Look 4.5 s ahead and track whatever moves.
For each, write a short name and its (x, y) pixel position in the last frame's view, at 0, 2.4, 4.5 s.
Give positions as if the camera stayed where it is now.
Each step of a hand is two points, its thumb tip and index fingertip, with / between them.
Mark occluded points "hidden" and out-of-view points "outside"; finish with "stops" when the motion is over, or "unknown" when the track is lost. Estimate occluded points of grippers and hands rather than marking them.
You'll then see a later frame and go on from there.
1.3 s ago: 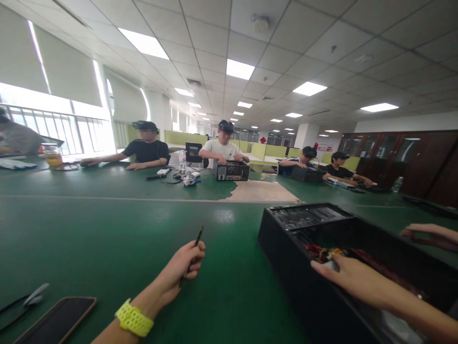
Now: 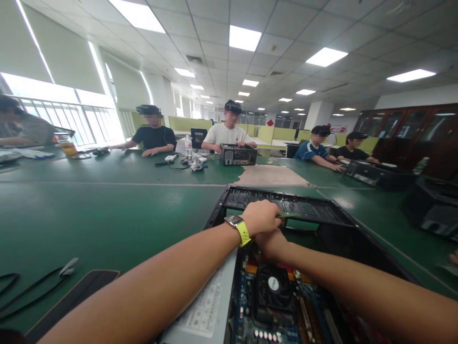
left hand: (281, 220)/(276, 222) (257, 294)/(250, 301) (423, 339)/(368, 312)

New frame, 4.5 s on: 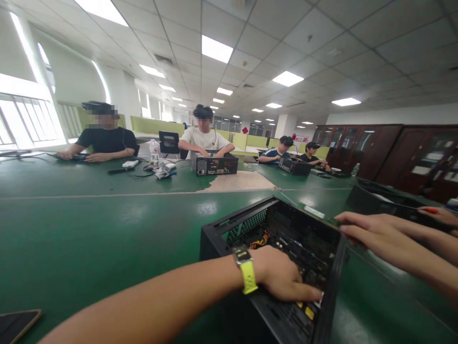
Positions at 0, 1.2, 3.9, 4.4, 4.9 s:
black computer case with yellow-labelled power supply: (276, 272) (379, 236) stops
black computer case with teal fan: hidden hidden hidden (353, 250) (294, 286)
left hand: (327, 301)/(302, 292) (187, 289)/(194, 294) (206, 292)/(204, 293) (208, 291)/(206, 291) (211, 222)/(211, 226)
right hand: (341, 224)/(333, 229) (216, 287)/(210, 278) unknown

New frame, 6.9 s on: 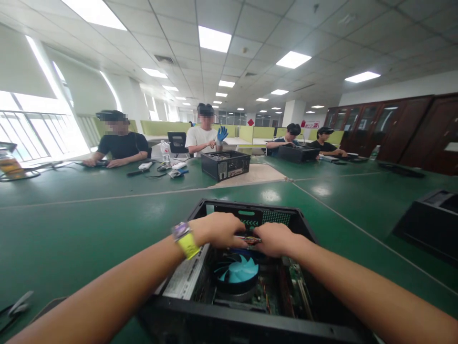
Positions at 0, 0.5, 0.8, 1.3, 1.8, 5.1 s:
black computer case with yellow-labelled power supply: hidden hidden (411, 223) (411, 223) (411, 223) (234, 203)
black computer case with teal fan: (243, 272) (251, 238) (256, 171) stops
left hand: (244, 254)/(243, 243) (208, 266)/(207, 251) (280, 225)/(278, 196) (230, 295)/(215, 305) (228, 298)/(215, 305) (203, 236)/(202, 221)

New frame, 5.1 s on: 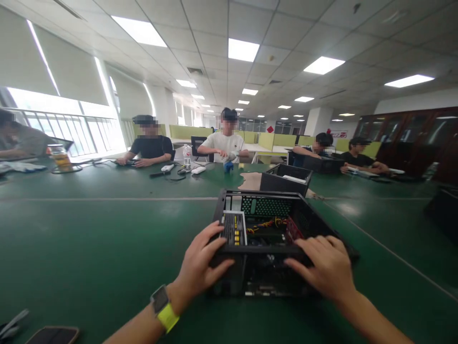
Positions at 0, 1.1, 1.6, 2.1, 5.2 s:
black computer case with yellow-labelled power supply: (268, 239) (275, 187) stops
left hand: (223, 276)/(224, 257) (237, 329)/(212, 342) (235, 323)/(211, 336) (237, 327)/(211, 338) unknown

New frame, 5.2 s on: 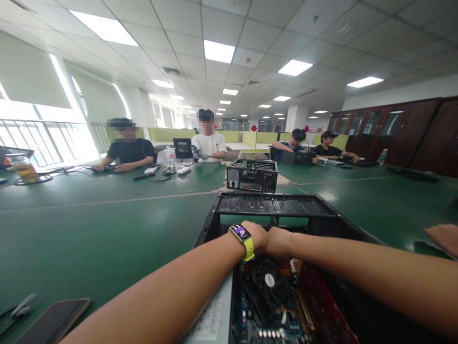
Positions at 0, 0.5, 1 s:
black computer case with blue motherboard: (286, 277) (286, 277) (267, 244)

